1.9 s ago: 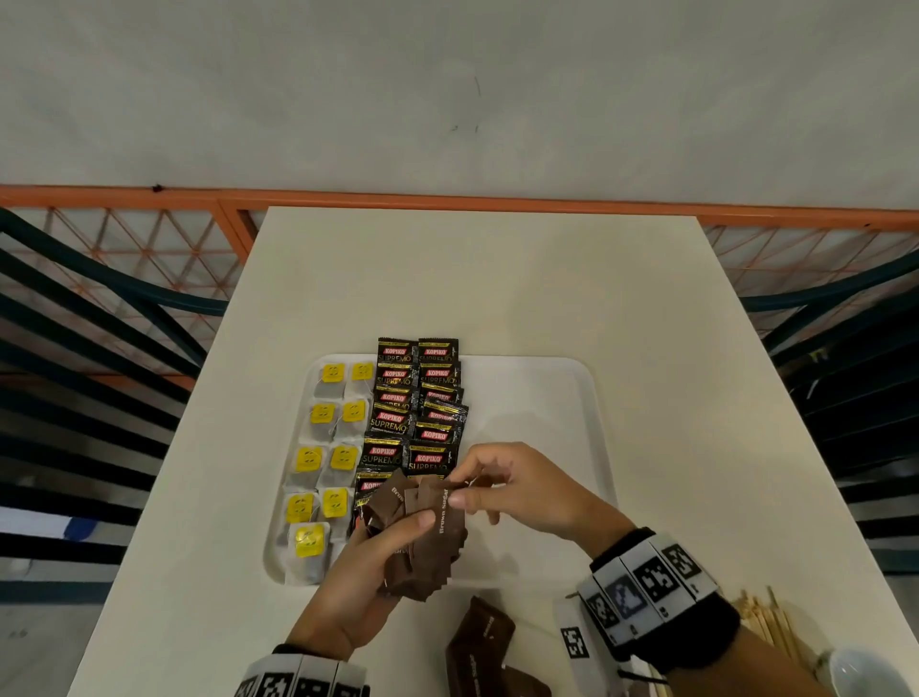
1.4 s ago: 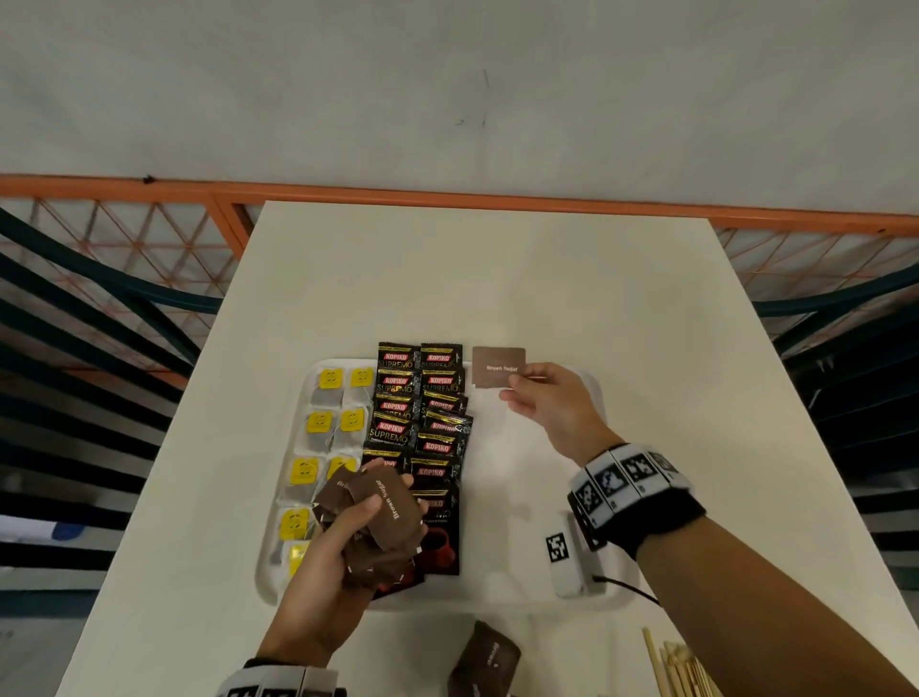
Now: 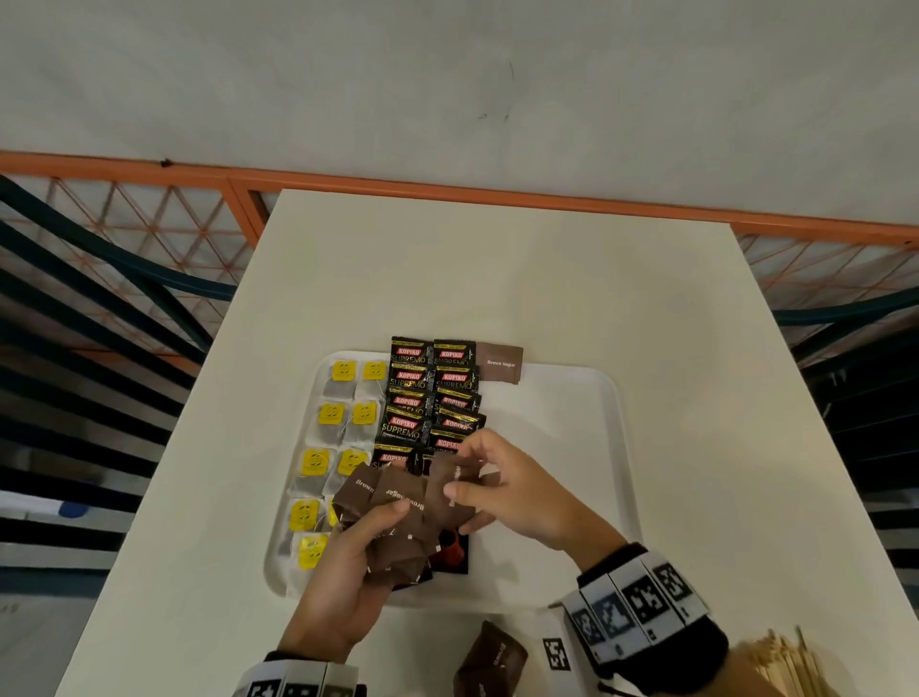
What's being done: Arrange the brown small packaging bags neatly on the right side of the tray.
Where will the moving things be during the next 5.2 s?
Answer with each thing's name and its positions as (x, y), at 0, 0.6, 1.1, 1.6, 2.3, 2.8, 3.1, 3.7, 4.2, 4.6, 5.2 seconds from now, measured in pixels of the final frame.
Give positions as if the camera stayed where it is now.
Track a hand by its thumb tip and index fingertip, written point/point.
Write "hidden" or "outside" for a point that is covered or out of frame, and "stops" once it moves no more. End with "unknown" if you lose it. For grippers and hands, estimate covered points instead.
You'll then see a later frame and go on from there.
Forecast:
bunch of brown sugar packets: (388, 523) (382, 521) (378, 523) (390, 521) (392, 530) (393, 529) (392, 525) (387, 527) (407, 537) (394, 544) (394, 543)
brown sugar packet: (454, 492) (512, 372) (497, 371) (492, 371) (492, 371) (492, 371) (492, 371) (492, 371) (492, 371) (492, 371) hidden
brown sugar packet: hidden hidden hidden (406, 499) (431, 514) (439, 500) (505, 397) (497, 386) stops
brown sugar packet: hidden hidden hidden hidden hidden hidden (382, 494) (385, 496) (405, 497) (484, 430) (500, 401)
left hand: (408, 514)/(424, 488) (396, 506)/(405, 480) (392, 511)/(404, 484) (408, 508)/(415, 485) (408, 497)/(412, 465) (412, 508)/(423, 475) (406, 512)/(418, 484) (425, 532)/(420, 492) (431, 523)/(431, 496) (409, 531)/(417, 478) (425, 536)/(413, 479)
right hand: (447, 484)/(451, 465) (521, 381)/(527, 378) (505, 376)/(521, 372) (487, 394)/(489, 392) (451, 520)/(429, 511) (452, 505)/(448, 476) (516, 407)/(528, 372) (506, 387)/(537, 360) (422, 495)/(427, 488) (497, 431)/(496, 425) (509, 396)/(521, 392)

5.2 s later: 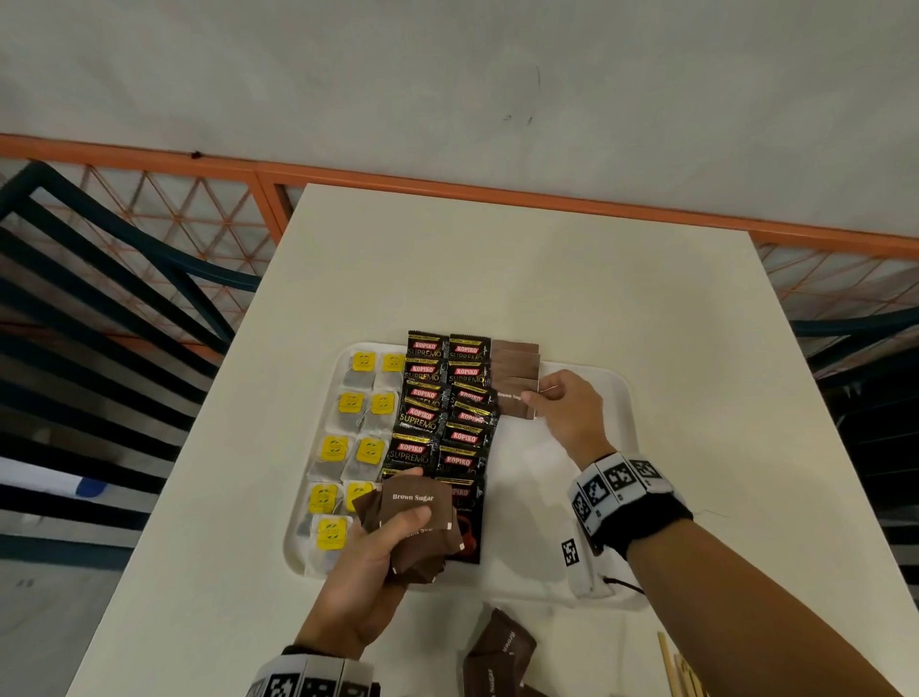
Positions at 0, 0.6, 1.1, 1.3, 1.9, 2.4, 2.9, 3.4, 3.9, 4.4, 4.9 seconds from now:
bunch of brown sugar packets: (412, 527) (424, 533) (424, 538) (427, 540) (424, 537) (423, 545) (412, 544) (416, 548) (424, 562) (423, 570) (415, 564)
brown sugar packet: (416, 500) (436, 500) (521, 439) (531, 420) (515, 413) (518, 413) (518, 413) hidden hidden hidden hidden
brown sugar packet: hidden hidden hidden hidden (457, 528) (460, 536) (534, 445) (519, 435) (525, 439) stops
brown sugar packet: hidden hidden hidden hidden hidden hidden hidden (437, 534) (452, 541) (453, 549) (528, 474)
left hand: (442, 521)/(432, 468) (468, 526)/(461, 496) (441, 531)/(443, 487) (457, 546)/(452, 504) (444, 529)/(437, 489) (442, 523)/(442, 489) (429, 525)/(430, 493) (432, 527)/(433, 495) (451, 543)/(452, 508) (428, 531)/(444, 507) (424, 529)/(445, 507)
right hand: (524, 392)/(536, 389) (452, 492)/(455, 496) (533, 444)/(541, 437) (540, 422)/(551, 418) (526, 406)/(548, 398) (468, 522)/(468, 515) (544, 443)/(551, 443) (533, 427)/(549, 426) (457, 534)/(461, 531) (489, 531)/(470, 529) (540, 465)/(550, 457)

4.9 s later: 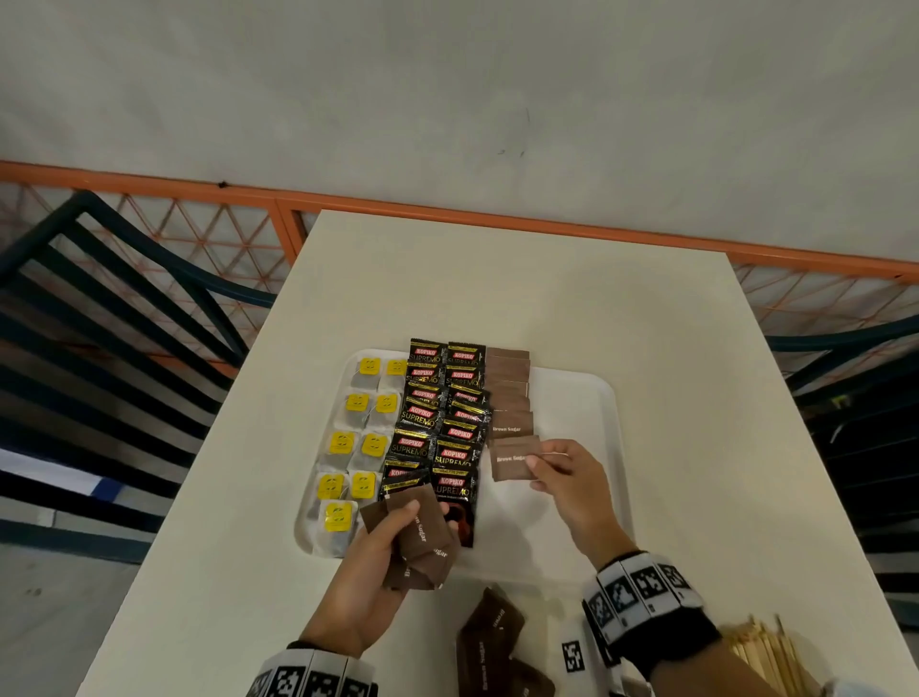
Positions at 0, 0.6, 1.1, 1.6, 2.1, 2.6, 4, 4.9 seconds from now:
bunch of brown sugar packets: (414, 537) (419, 531) (421, 537) (416, 549) (414, 558) (407, 553) (408, 568) (412, 566)
brown sugar packet: hidden hidden (445, 500) (457, 519) (509, 467) (502, 463) (504, 455) hidden
brown sugar packet: hidden hidden hidden hidden (437, 574) (434, 557) (505, 491) (508, 496)
brown sugar packet: hidden hidden hidden hidden hidden hidden (428, 586) (449, 580)
left hand: (422, 505)/(441, 489) (427, 520)/(437, 501) (446, 525)/(447, 493) (443, 535)/(441, 498) (435, 560)/(433, 506) (430, 546)/(427, 506) (415, 554)/(434, 518) (438, 547)/(436, 512)
right hand: (529, 458)/(538, 449) (517, 447)/(532, 442) (455, 512)/(451, 506) (461, 532)/(467, 505) (526, 483)/(521, 480) (518, 466)/(530, 467) (520, 488)/(540, 476) (462, 559)/(451, 539)

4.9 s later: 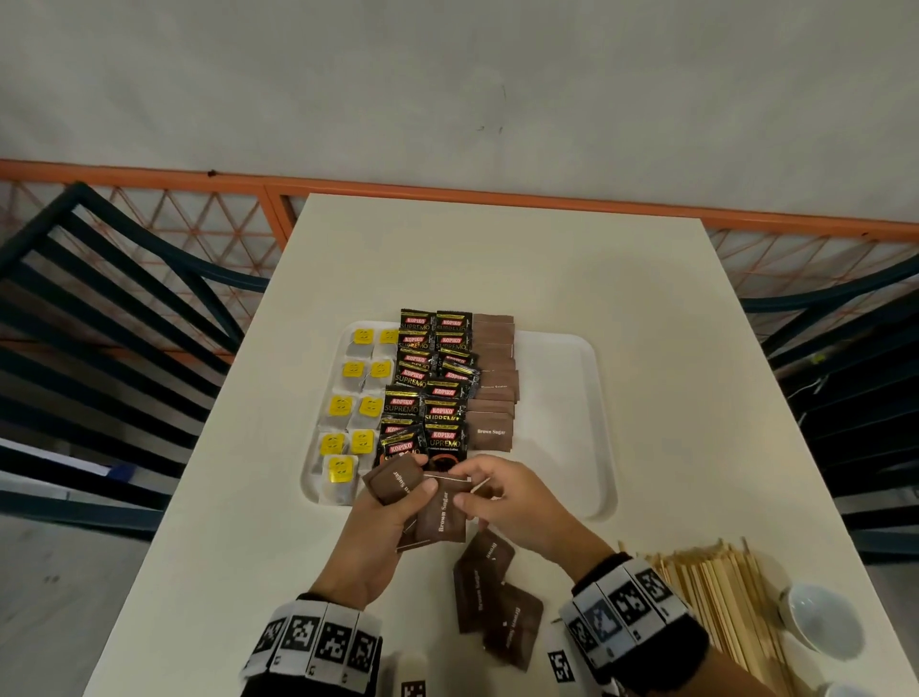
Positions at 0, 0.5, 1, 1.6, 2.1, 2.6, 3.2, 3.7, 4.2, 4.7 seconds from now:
bunch of brown sugar packets: (409, 502) (405, 502) (415, 500) (414, 508) (412, 515) (419, 519) hidden hidden hidden hidden
brown sugar packet: (442, 509) (477, 469) (491, 440) (490, 432) (490, 432) hidden hidden hidden hidden hidden
brown sugar packet: hidden hidden (427, 486) (447, 499) (493, 454) (488, 455) (490, 437) hidden hidden hidden
brown sugar packet: hidden hidden hidden hidden hidden (425, 494) (486, 462) stops
brown sugar packet: hidden hidden hidden hidden (416, 539) (416, 548) (427, 528) (442, 522) (487, 499) (490, 485)
left hand: (433, 484)/(429, 455) (428, 486)/(432, 463) (423, 481)/(428, 462) (442, 491)/(441, 474) (413, 496)/(429, 477) (431, 498)/(441, 482) (419, 506)/(440, 480) (445, 505)/(452, 488) (459, 527)/(455, 518) (484, 621)/(500, 519)
right hand: (455, 494)/(444, 476) (486, 480)/(488, 473) (499, 449)/(514, 441) (459, 484)/(443, 456) (503, 461)/(511, 458) (499, 456)/(517, 453) (500, 462)/(500, 457) (501, 452)/(511, 451) (497, 492)/(494, 485) (502, 481)/(513, 473)

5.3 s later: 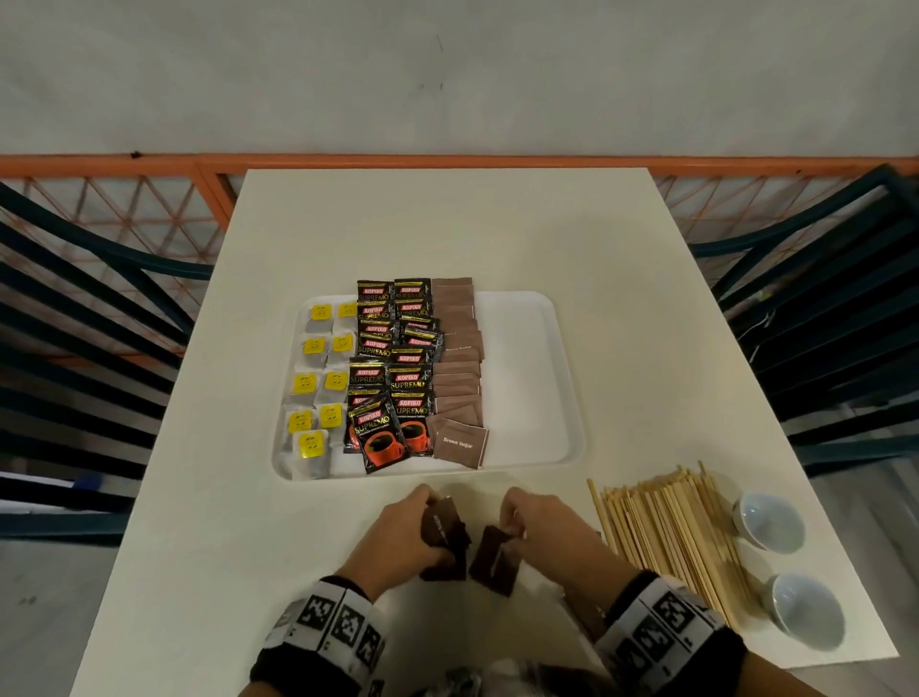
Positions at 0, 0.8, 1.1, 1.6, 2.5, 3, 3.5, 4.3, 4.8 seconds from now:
small pile of brown sugar packets: (584, 611) (600, 588) (597, 591) (529, 534) (411, 471) (377, 480) (380, 482) (369, 479) (379, 473)
brown sugar packet: hidden hidden hidden hidden (434, 445) (478, 420) (457, 446) stops
left hand: (455, 551)/(447, 509) (473, 519)/(476, 507) (466, 519)/(474, 504) (465, 478)/(475, 477) (425, 475)/(434, 446) (394, 479)/(399, 454) (397, 483)/(399, 459) (382, 468)/(398, 447) (395, 467)/(399, 443)
right hand: (502, 536)/(499, 521) (593, 607)/(567, 509) (600, 603)/(581, 528) (537, 544)/(538, 519) (431, 457)/(425, 408) (491, 416)/(476, 404) (453, 436)/(446, 420) (465, 406)/(459, 397) (457, 409)/(461, 387)

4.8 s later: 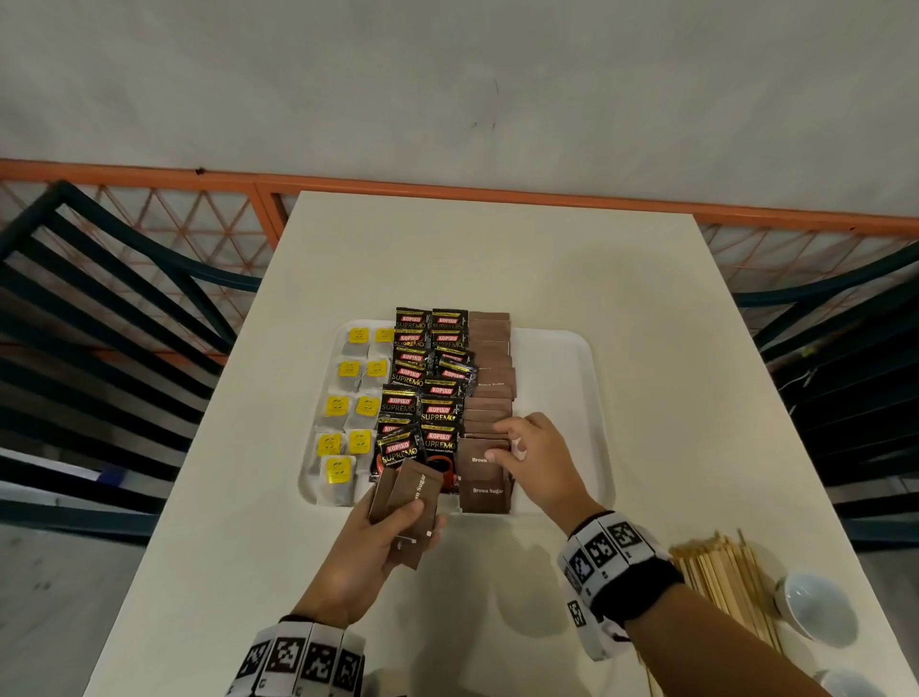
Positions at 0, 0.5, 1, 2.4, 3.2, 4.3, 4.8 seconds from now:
small pile of brown sugar packets: (406, 510) (410, 511) (405, 507) (407, 496) (425, 477) (418, 470) (430, 458)
brown sugar packet: hidden (444, 483) (484, 423) stops
brown sugar packet: hidden hidden hidden hidden (454, 473) (492, 370) (491, 380)
left hand: (421, 504)/(427, 480) (433, 499)/(436, 479) (410, 495)/(425, 470) (413, 490)/(420, 449) (453, 469)/(441, 434) (423, 460)/(430, 428) (436, 451)/(432, 422)
right hand: (487, 448)/(492, 425) (456, 489)/(457, 485) (498, 429)/(503, 422) (498, 401)/(505, 398) (455, 458)/(450, 456) (489, 371)/(491, 349) (487, 377)/(489, 362)

